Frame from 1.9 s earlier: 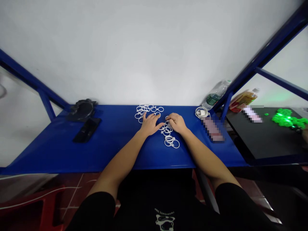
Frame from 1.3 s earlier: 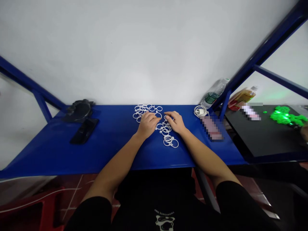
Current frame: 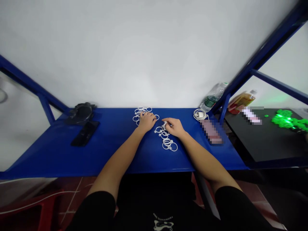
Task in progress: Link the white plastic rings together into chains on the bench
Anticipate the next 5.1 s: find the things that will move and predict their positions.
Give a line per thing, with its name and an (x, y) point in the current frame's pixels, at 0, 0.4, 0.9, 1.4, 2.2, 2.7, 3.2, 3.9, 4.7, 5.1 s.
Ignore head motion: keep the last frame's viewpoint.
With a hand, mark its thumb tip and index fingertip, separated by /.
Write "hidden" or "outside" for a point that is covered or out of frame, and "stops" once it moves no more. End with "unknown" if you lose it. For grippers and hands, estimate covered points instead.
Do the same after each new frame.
white plastic ring: (156, 117) (148, 115) (153, 119) (162, 120) (166, 121) hidden hidden hidden hidden hidden
white plastic ring: hidden hidden hidden (150, 118) (158, 122) (155, 118) (161, 123) (162, 124) (162, 124) hidden
white plastic ring: hidden hidden hidden hidden (148, 115) (148, 115) (148, 115) (149, 116) (150, 116) (162, 120)
left hand: (156, 119)/(156, 119) (147, 115)/(149, 115) (153, 117)/(153, 114) (151, 116)/(153, 113) (162, 124)/(162, 124) (157, 121)/(161, 118) (156, 125)/(162, 124) (155, 120)/(158, 118) (150, 118)/(150, 119) (161, 124)/(162, 124)
right hand: (166, 123)/(161, 121) (170, 122)/(164, 120) (166, 118)/(163, 116) (166, 120)/(161, 116) (168, 123)/(163, 124) (169, 121)/(163, 121) (165, 123)/(160, 120) (168, 120)/(163, 118) (168, 117)/(167, 118) (166, 120)/(163, 120)

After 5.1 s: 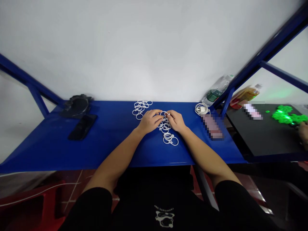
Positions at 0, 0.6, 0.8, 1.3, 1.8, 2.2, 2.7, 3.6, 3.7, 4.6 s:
white plastic ring: (135, 112) (135, 112) (135, 112) (136, 113) (143, 112) (161, 118) (163, 118) hidden hidden hidden
white plastic ring: (139, 117) (139, 117) (139, 117) (139, 117) (147, 118) (154, 120) stops
left hand: (162, 119)/(163, 119) (160, 118)/(162, 118) (160, 118)/(161, 117) (138, 113)/(137, 114) (142, 112)/(142, 113) (157, 116)/(157, 118) (153, 112)/(153, 113) (153, 113)/(153, 112) (158, 118)/(158, 118) (156, 119)/(159, 119)
right hand: (167, 115)/(164, 115) (167, 117)/(160, 113) (168, 117)/(160, 112) (170, 117)/(163, 115) (168, 118)/(162, 115) (164, 117)/(162, 112) (167, 115)/(164, 114) (172, 115)/(169, 119) (172, 116)/(169, 120) (170, 117)/(165, 117)

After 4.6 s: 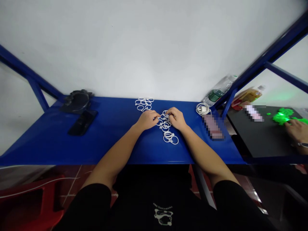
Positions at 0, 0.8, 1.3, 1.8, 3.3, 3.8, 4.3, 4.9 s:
white plastic ring: (148, 108) (147, 109) (156, 113) (164, 116) hidden hidden hidden hidden
white plastic ring: (141, 108) (141, 108) (141, 108) (141, 108) (143, 108) (157, 111) (164, 116) (167, 119)
left hand: (157, 117)/(160, 117) (146, 111)/(146, 109) (155, 110)/(155, 111) (163, 117)/(163, 119) (144, 111)/(144, 109) (158, 111)/(157, 112) (162, 116)/(161, 117) (162, 116)/(162, 115)
right hand: (171, 115)/(166, 115) (171, 115)/(165, 117) (168, 115)/(164, 114) (165, 117)/(163, 119) (169, 113)/(164, 111) (166, 115)/(162, 110) (164, 118)/(160, 114) (169, 117)/(164, 117)

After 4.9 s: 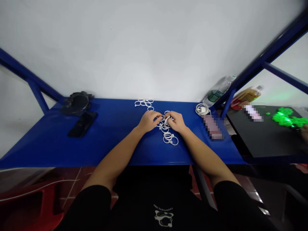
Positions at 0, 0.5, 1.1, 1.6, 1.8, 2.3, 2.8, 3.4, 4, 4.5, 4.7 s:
white plastic ring: (151, 109) (151, 109) (154, 112) (157, 115) (157, 116) (157, 114) (156, 113) (159, 116) hidden hidden hidden
left hand: (162, 117)/(162, 116) (153, 114)/(153, 111) (156, 114)/(153, 115) (156, 116)/(156, 115) (154, 114)/(155, 113) (152, 113)/(155, 113) (153, 113)/(157, 112) (154, 115)/(157, 118) (154, 111)/(155, 105) (149, 110)/(148, 107) (147, 111)/(145, 111)
right hand: (168, 118)/(164, 117) (168, 116)/(162, 112) (167, 118)/(160, 117) (170, 117)/(163, 118) (170, 117)/(164, 115) (168, 114)/(164, 115) (170, 111)/(167, 111) (165, 114)/(165, 110) (164, 116)/(163, 111) stops

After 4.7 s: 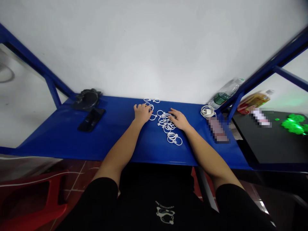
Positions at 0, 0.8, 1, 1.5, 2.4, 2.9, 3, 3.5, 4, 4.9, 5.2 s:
white plastic ring: (150, 108) (168, 111) (168, 110) (171, 116) (171, 118) (172, 118) hidden hidden hidden hidden hidden
white plastic ring: hidden (147, 109) (147, 109) (147, 109) (147, 109) (147, 109) (146, 109) (166, 112) (169, 117) (169, 119) hidden
white plastic ring: (142, 105) (140, 111) stops
left hand: (152, 110)/(151, 111) (165, 111)/(167, 112) (165, 112)/(166, 113) (170, 118)/(166, 123) (171, 119)/(167, 122) (148, 108)/(148, 107) (148, 110)/(146, 109) (163, 112)/(164, 112) (166, 116)/(168, 117) (167, 121)/(167, 123) (161, 113)/(161, 114)
right hand: (168, 117)/(167, 112) (169, 117)/(166, 115) (170, 116)/(168, 114) (172, 117)/(170, 119) (175, 118)/(172, 120) (176, 116)/(170, 116) (175, 114)/(170, 115) (169, 117)/(166, 109) (170, 118)/(167, 117) (171, 121)/(169, 123) (175, 119)/(170, 118)

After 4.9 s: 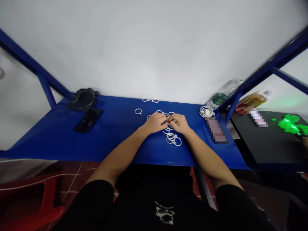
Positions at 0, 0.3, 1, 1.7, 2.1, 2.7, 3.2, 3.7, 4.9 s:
white plastic ring: (138, 111) (138, 111) (147, 109) (166, 117) (166, 116) hidden hidden hidden hidden
white plastic ring: (145, 99) (145, 99) (145, 99) (145, 99) (145, 99) (145, 99) (145, 99) hidden (155, 110)
white plastic ring: (155, 101) (155, 101) (155, 101) (155, 101) (155, 101) (155, 101) (150, 103) (149, 105) (168, 115)
left hand: (167, 122)/(166, 123) (160, 113)/(160, 115) (147, 110)/(146, 111) (166, 117)/(165, 118) (163, 115)/(162, 113) (158, 107)/(157, 101) (151, 105)/(149, 104) (151, 106)/(148, 107) (156, 109)/(157, 107)
right hand: (170, 121)/(168, 123) (174, 119)/(169, 119) (172, 118)/(167, 119) (169, 119)/(164, 115) (171, 118)/(166, 117) (172, 119)/(167, 119) (166, 125)/(163, 121) (164, 125)/(161, 125) (169, 117)/(166, 112)

